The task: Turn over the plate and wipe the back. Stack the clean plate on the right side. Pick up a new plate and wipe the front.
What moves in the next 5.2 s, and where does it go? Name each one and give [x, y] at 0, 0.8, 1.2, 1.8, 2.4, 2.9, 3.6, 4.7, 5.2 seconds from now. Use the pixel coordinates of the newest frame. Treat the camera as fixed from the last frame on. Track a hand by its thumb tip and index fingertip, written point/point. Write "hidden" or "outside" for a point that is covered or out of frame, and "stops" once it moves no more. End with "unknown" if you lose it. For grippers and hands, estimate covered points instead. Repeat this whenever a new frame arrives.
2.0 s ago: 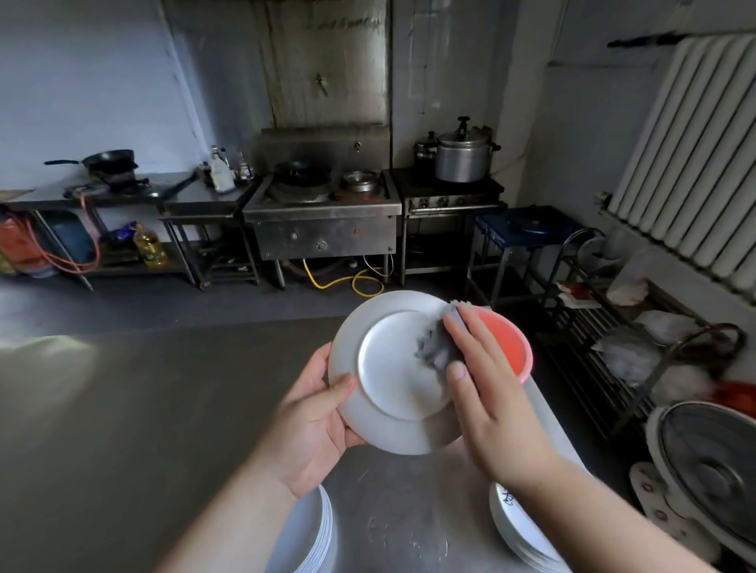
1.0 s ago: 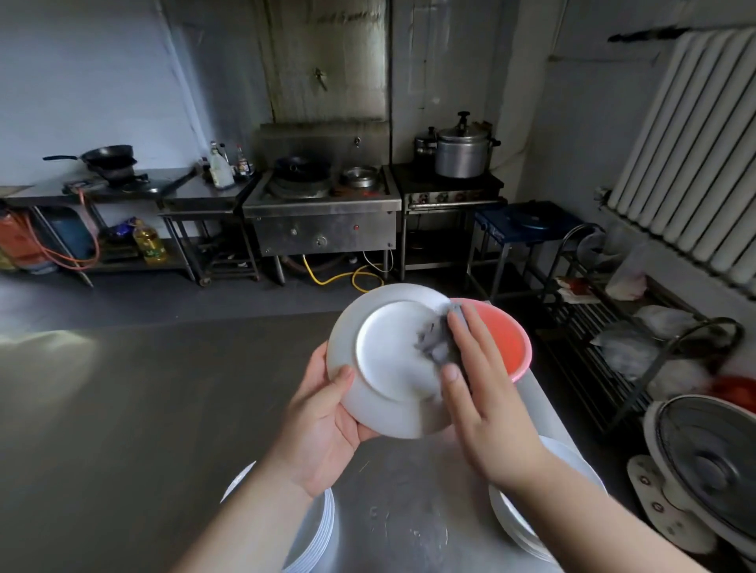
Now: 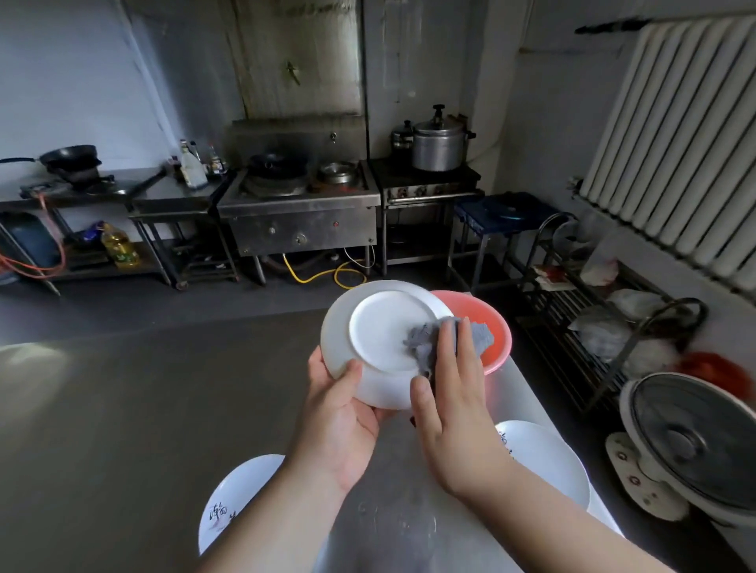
white plate with calligraphy: [387, 344] [487, 436] [534, 447] [514, 483] [520, 485] [546, 473] stops
white plate with calligraphy: [246, 506] [246, 506] [246, 506] [246, 506] [246, 506] [260, 512] [271, 517] [410, 543] [409, 538]
gray cloth: [444, 341] [601, 464] [631, 463] [585, 451] [565, 429] [425, 455] [317, 491] outside [419, 531]
left hand: [362, 360]/[350, 327] [480, 412]/[475, 379] [521, 392]/[501, 392] [502, 469]/[472, 443] [497, 465]/[462, 435] [317, 500]/[303, 508] [213, 536]/[199, 532] [365, 561]/[361, 527] outside/[361, 526]
right hand: [420, 371]/[449, 319] [563, 392]/[586, 432] [619, 400]/[607, 464] [594, 453]/[575, 454] [572, 425]/[565, 431] [414, 445]/[424, 457] [308, 490]/[318, 483] [460, 539]/[466, 539] [422, 536]/[414, 505]

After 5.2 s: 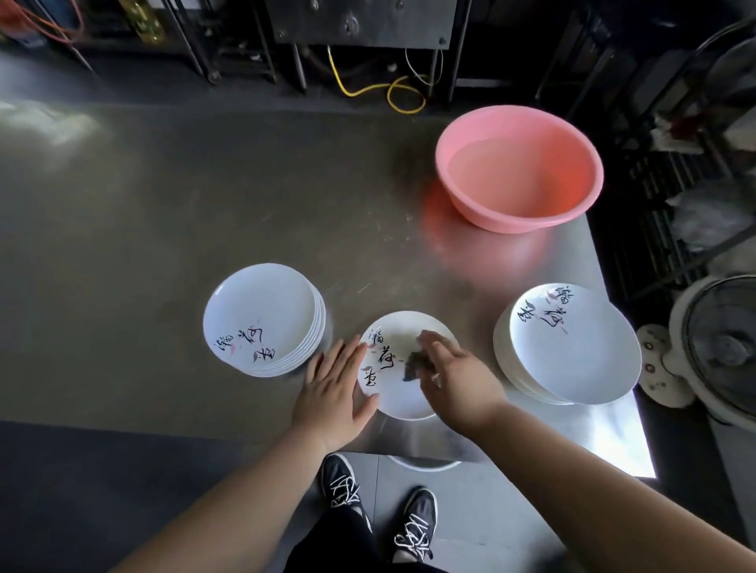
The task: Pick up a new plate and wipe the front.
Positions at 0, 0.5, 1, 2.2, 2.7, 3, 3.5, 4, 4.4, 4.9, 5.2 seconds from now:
gray cloth: [418, 363] [408, 343] [404, 341] [431, 389] [427, 341] [412, 330] [437, 347] [445, 368] [440, 345] [446, 363] [446, 350]
left hand: [374, 393]/[361, 345] [381, 397]/[359, 344] [382, 398]/[360, 343] [373, 399]/[359, 342] [368, 400]/[361, 346] [371, 399]/[360, 346] [382, 400]/[360, 344] [403, 414]/[358, 365] [374, 405]/[366, 395] [404, 418]/[383, 408] [388, 423]/[384, 390]
right hand: [421, 368]/[419, 340] [387, 395]/[389, 342] [395, 394]/[392, 341] [421, 440]/[427, 399] [413, 389]/[417, 340] [403, 372]/[402, 329] [418, 382]/[428, 341] [420, 405]/[432, 364] [421, 380]/[429, 344] [418, 400]/[431, 360] [432, 384]/[434, 348]

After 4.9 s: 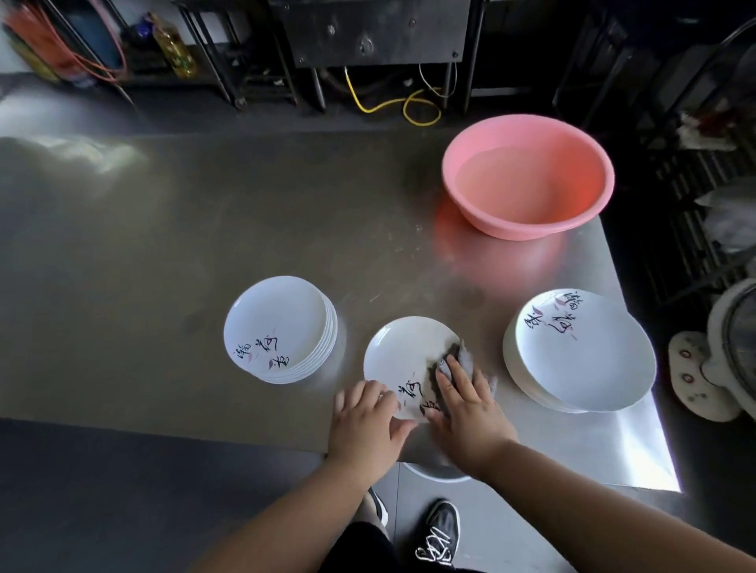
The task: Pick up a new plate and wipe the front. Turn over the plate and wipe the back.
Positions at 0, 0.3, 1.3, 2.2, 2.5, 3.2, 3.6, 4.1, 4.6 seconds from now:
white plate with calligraphy: [415, 369] [418, 374] [418, 367] [422, 308] [417, 237] [472, 133] [531, 98] [559, 94] [553, 90]
gray cloth: [455, 371] [455, 358] [448, 411] [463, 336] [498, 253] [482, 128] [579, 75] [625, 88] [676, 51]
left hand: [413, 425]/[393, 415] [397, 430]/[394, 397] [409, 417]/[397, 387] [363, 276]/[371, 306] [372, 243]/[382, 218] [422, 141]/[429, 109] [476, 110]/[470, 70] [503, 98]/[486, 61] [489, 99]/[481, 59]
right hand: [427, 408]/[440, 368] [441, 391]/[443, 356] [447, 392]/[456, 418] [485, 277]/[477, 306] [472, 245]/[484, 223] [422, 243]/[450, 149] [492, 204]/[528, 86] [550, 213]/[588, 102] [615, 145]/[654, 43]

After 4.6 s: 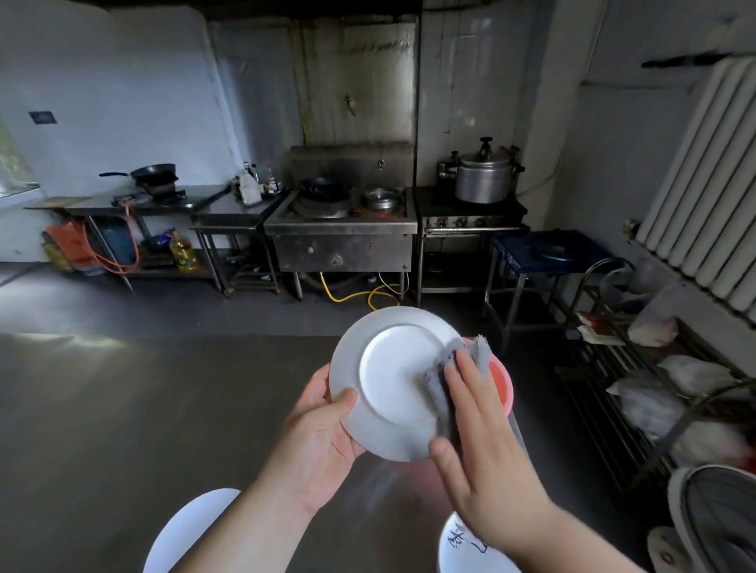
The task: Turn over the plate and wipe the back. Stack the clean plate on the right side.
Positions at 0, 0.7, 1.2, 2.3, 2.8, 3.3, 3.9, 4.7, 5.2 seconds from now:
white plate with calligraphy: [402, 383] [392, 379] [404, 394] [395, 389] [403, 362] [408, 378] [445, 380] [508, 526] [506, 568]
gray cloth: [455, 375] [425, 320] [440, 342] [436, 346] [451, 373] [459, 351] [465, 417] [605, 569] [563, 543]
left hand: [359, 394]/[363, 358] [346, 388]/[354, 351] [356, 369]/[370, 339] [345, 383]/[357, 347] [373, 378]/[371, 339] [377, 382]/[382, 347] [420, 396]/[418, 373] [489, 494]/[487, 476] [460, 542]/[456, 542]
right hand: [429, 430]/[449, 364] [432, 346]/[432, 298] [463, 354]/[438, 321] [456, 376]/[442, 329] [417, 409]/[459, 353] [453, 385]/[462, 335] [423, 469]/[455, 404] [588, 479]/[580, 557] [570, 553]/[559, 545]

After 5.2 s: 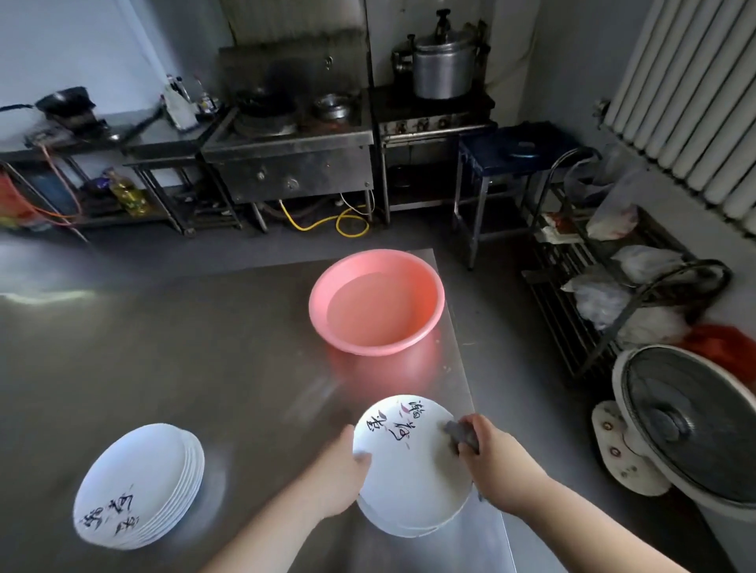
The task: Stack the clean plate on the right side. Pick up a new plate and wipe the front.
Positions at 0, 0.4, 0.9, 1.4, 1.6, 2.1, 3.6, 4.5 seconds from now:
white plate with calligraphy: [130, 483] [130, 483] [130, 483] [131, 481] [138, 480] [142, 482] [268, 519] [277, 517]
gray cloth: [462, 436] [451, 436] [399, 429] [226, 472] [202, 463] hidden [302, 504] [264, 518]
left hand: [364, 447]/[363, 446] [366, 461]/[354, 457] [336, 448]/[326, 418] [116, 480]/[111, 476] [87, 493]/[84, 483] [84, 500]/[85, 494] [228, 554]/[222, 502] [235, 557]/[229, 502]
right hand: [468, 444]/[459, 438] [454, 436]/[456, 437] [386, 427]/[402, 425] [225, 459]/[243, 475] [201, 475]/[210, 469] [188, 462]/[196, 462] [297, 501]/[305, 493] outside/[248, 527]

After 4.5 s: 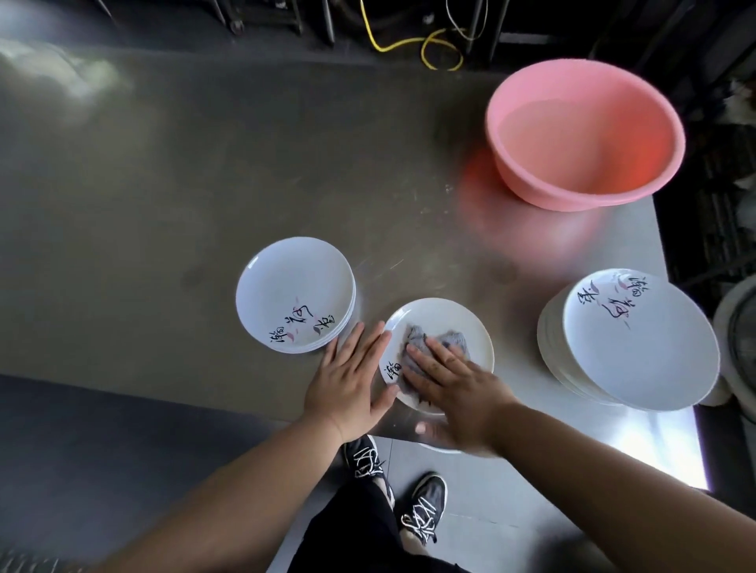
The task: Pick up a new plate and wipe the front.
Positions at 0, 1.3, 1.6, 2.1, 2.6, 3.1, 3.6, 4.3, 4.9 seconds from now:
white plate with calligraphy: [436, 356] [436, 351] [432, 346] [433, 345] [436, 366] [440, 360] [449, 351] [450, 353] [451, 367]
gray cloth: [431, 354] [462, 385] [473, 332] [474, 330] [478, 335] [481, 347] [489, 347] [488, 368] [490, 386]
left hand: [390, 382]/[382, 331] [393, 379]/[381, 330] [396, 378]/[379, 331] [399, 382]/[380, 338] [401, 411]/[398, 409] [419, 416]/[420, 400] [416, 394]/[409, 354] [432, 410]/[431, 387] [412, 416]/[412, 370]
right hand: [413, 420]/[407, 359] [432, 450]/[443, 400] [448, 382]/[459, 335] [449, 373]/[461, 333] [458, 376]/[464, 333] [454, 387]/[466, 342] [466, 387]/[472, 342] [449, 412]/[466, 366] [449, 438]/[463, 385]

